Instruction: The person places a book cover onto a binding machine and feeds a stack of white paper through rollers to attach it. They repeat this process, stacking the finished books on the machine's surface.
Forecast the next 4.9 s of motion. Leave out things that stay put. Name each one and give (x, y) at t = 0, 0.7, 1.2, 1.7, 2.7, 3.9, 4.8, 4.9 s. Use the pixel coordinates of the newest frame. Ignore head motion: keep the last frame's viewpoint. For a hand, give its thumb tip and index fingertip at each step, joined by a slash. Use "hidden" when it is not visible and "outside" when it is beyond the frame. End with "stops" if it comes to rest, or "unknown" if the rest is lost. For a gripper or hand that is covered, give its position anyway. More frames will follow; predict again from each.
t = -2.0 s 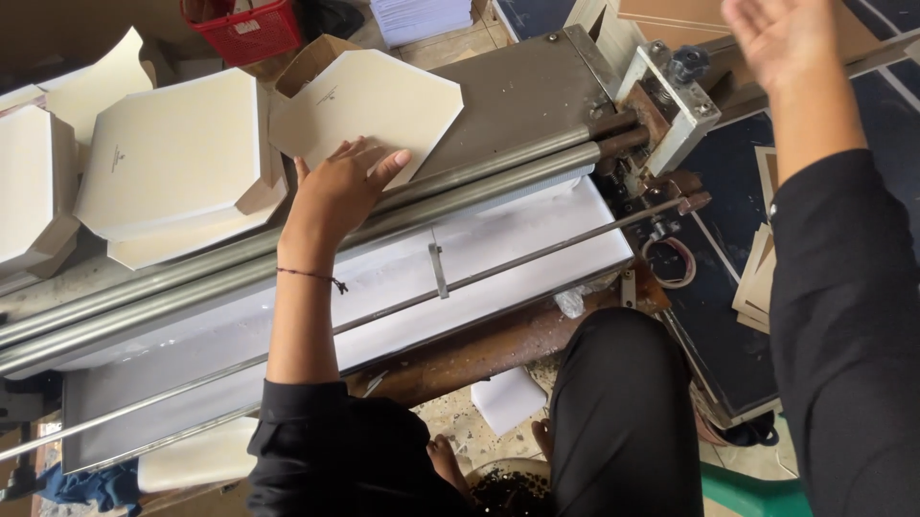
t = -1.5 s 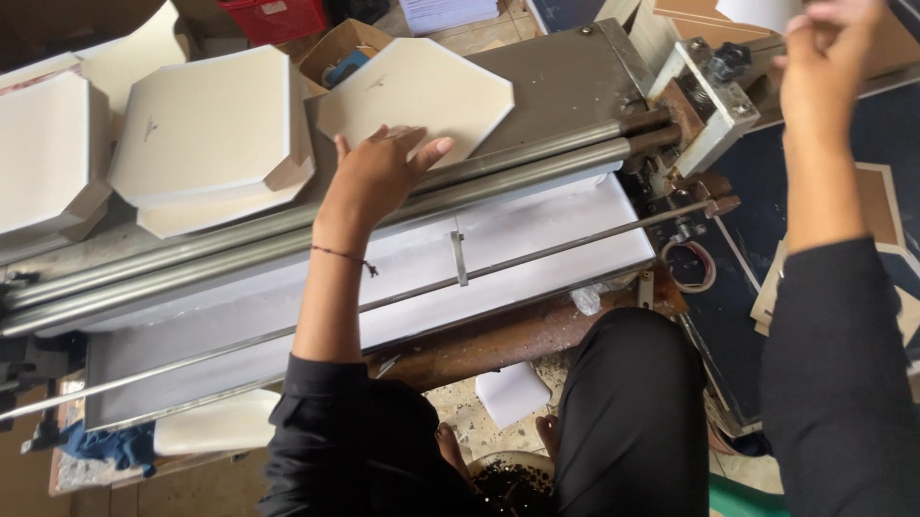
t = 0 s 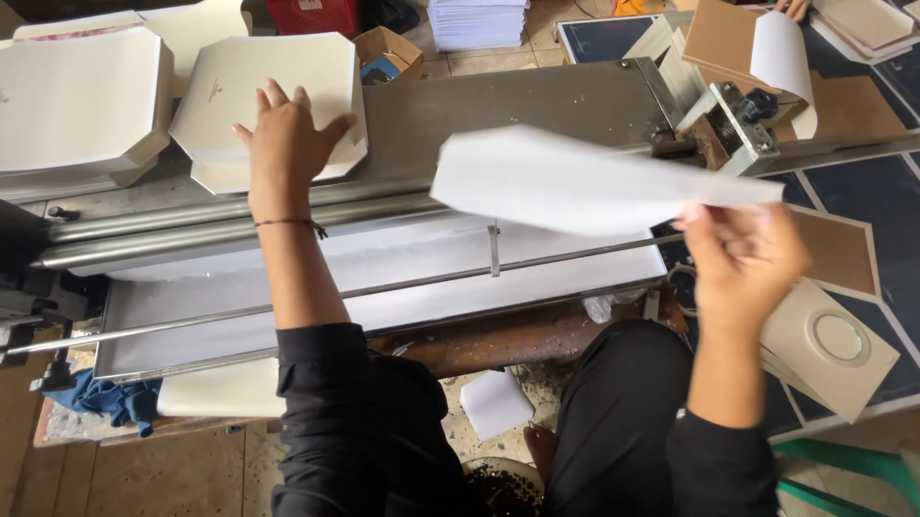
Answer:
octagonal paper sheet, cream front and white back: (589, 180) (570, 138) (578, 135) (581, 136) (569, 127) stops
octagonal cream paper sheet with logo: (266, 98) (259, 96) (267, 94) (268, 91) (304, 77) stops
left hand: (353, 119)/(296, 90) (324, 115)/(317, 118) (347, 129)/(322, 114) (348, 130)/(322, 113) (333, 131)/(308, 110) stops
right hand: (692, 206)/(699, 198) (616, 220)/(631, 217) (622, 217)/(636, 215) (625, 215)/(640, 214) (635, 215)/(646, 220) stops

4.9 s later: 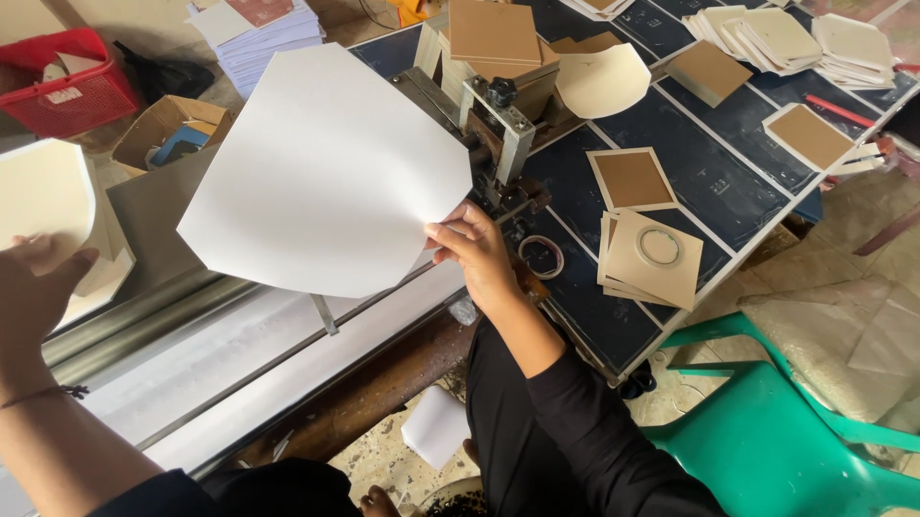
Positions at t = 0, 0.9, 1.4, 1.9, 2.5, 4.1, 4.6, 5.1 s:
octagonal paper sheet, cream front and white back: (328, 172) (327, 173) (326, 172) (327, 173) (327, 173) (330, 173) (327, 171) (410, 105)
octagonal cream paper sheet with logo: (34, 198) (36, 197) (37, 197) (30, 198) (27, 200) hidden (64, 202) hidden
right hand: (430, 229)/(442, 229) (430, 230)/(444, 230) (430, 230)/(442, 229) (432, 230)/(444, 230) (432, 230)/(445, 232) (435, 229)/(447, 229) (434, 229)/(444, 225) (492, 184)/(506, 183)

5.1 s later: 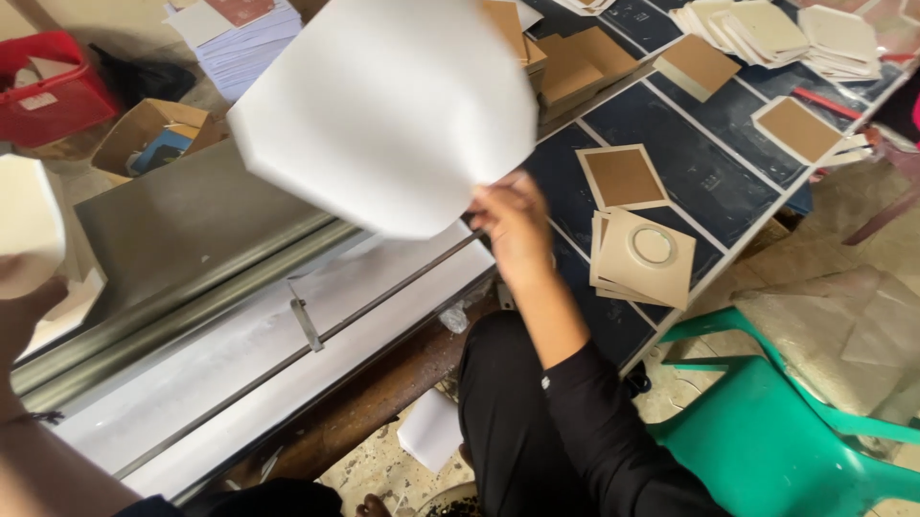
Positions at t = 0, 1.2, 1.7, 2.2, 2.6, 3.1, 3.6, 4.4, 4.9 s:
octagonal paper sheet, cream front and white back: (391, 112) (586, 74) stops
octagonal cream paper sheet with logo: hidden (57, 145) (246, 215) (233, 220) stops
right hand: (480, 191)/(494, 190) (535, 116)/(510, 132) (340, 440)/(345, 429) (340, 471)/(386, 433) (353, 463)/(392, 427) (357, 460)/(389, 425) (361, 454)/(386, 419) stops

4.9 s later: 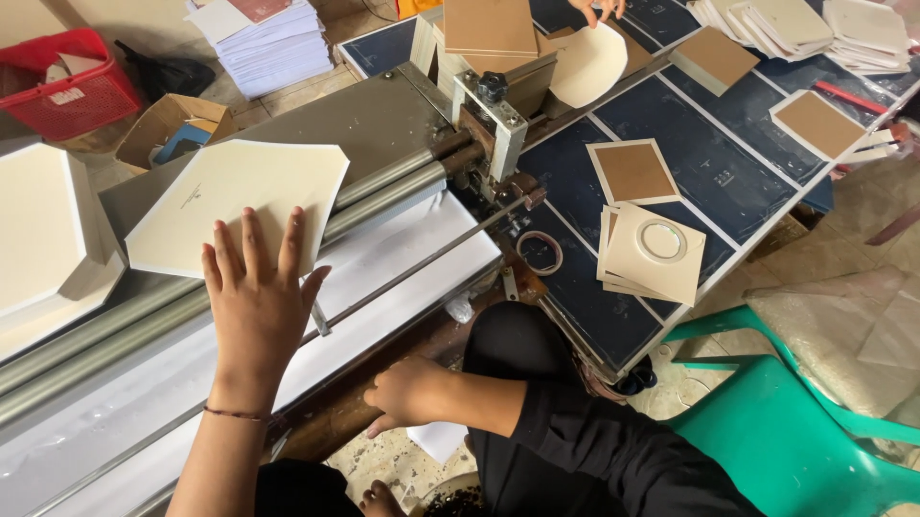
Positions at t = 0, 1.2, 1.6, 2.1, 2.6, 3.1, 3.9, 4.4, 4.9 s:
left hand: (324, 268)/(295, 210) (326, 268)/(296, 210) (326, 268)/(296, 210) (325, 267)/(295, 209) (326, 268)/(296, 210) (327, 269)/(296, 210) (327, 267)/(297, 209) (328, 266)/(298, 207) (330, 237)/(286, 197)
right hand: (369, 437)/(393, 407) (373, 432)/(391, 404) (372, 432)/(386, 402) (376, 431)/(389, 402) (378, 430)/(393, 403) (378, 429)/(393, 403) (378, 427)/(394, 403) (379, 426)/(392, 400) (379, 418)/(382, 394)

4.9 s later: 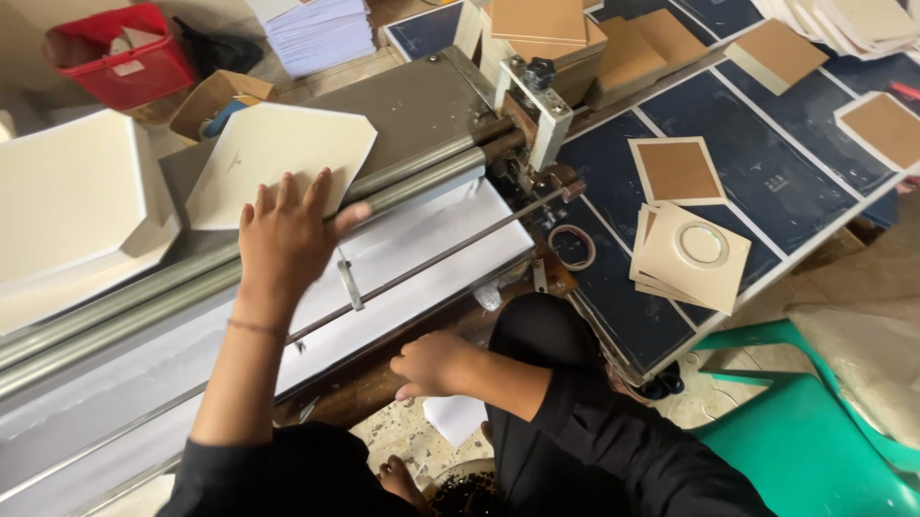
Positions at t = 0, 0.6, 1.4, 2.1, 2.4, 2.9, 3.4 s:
octagonal cream paper sheet with logo: (283, 162) (299, 176) (342, 301) outside (526, 37) (502, 49) (502, 49)
octagonal cream paper sheet with logo: (65, 194) (65, 194) (32, 204) (42, 203) (36, 206) (198, 131) (297, 163)
left hand: (366, 215)/(326, 173) (252, 169)/(226, 150) (82, 212)/(66, 184) (122, 228)/(113, 237) (103, 222)/(101, 234) (230, 175)/(230, 152) (295, 184)/(299, 168)
right hand: (400, 396)/(405, 373) (382, 348)/(382, 341) (445, 305)/(430, 308) outside (572, 58)/(566, 77) (621, 33)/(620, 13) (474, 187)/(459, 160)

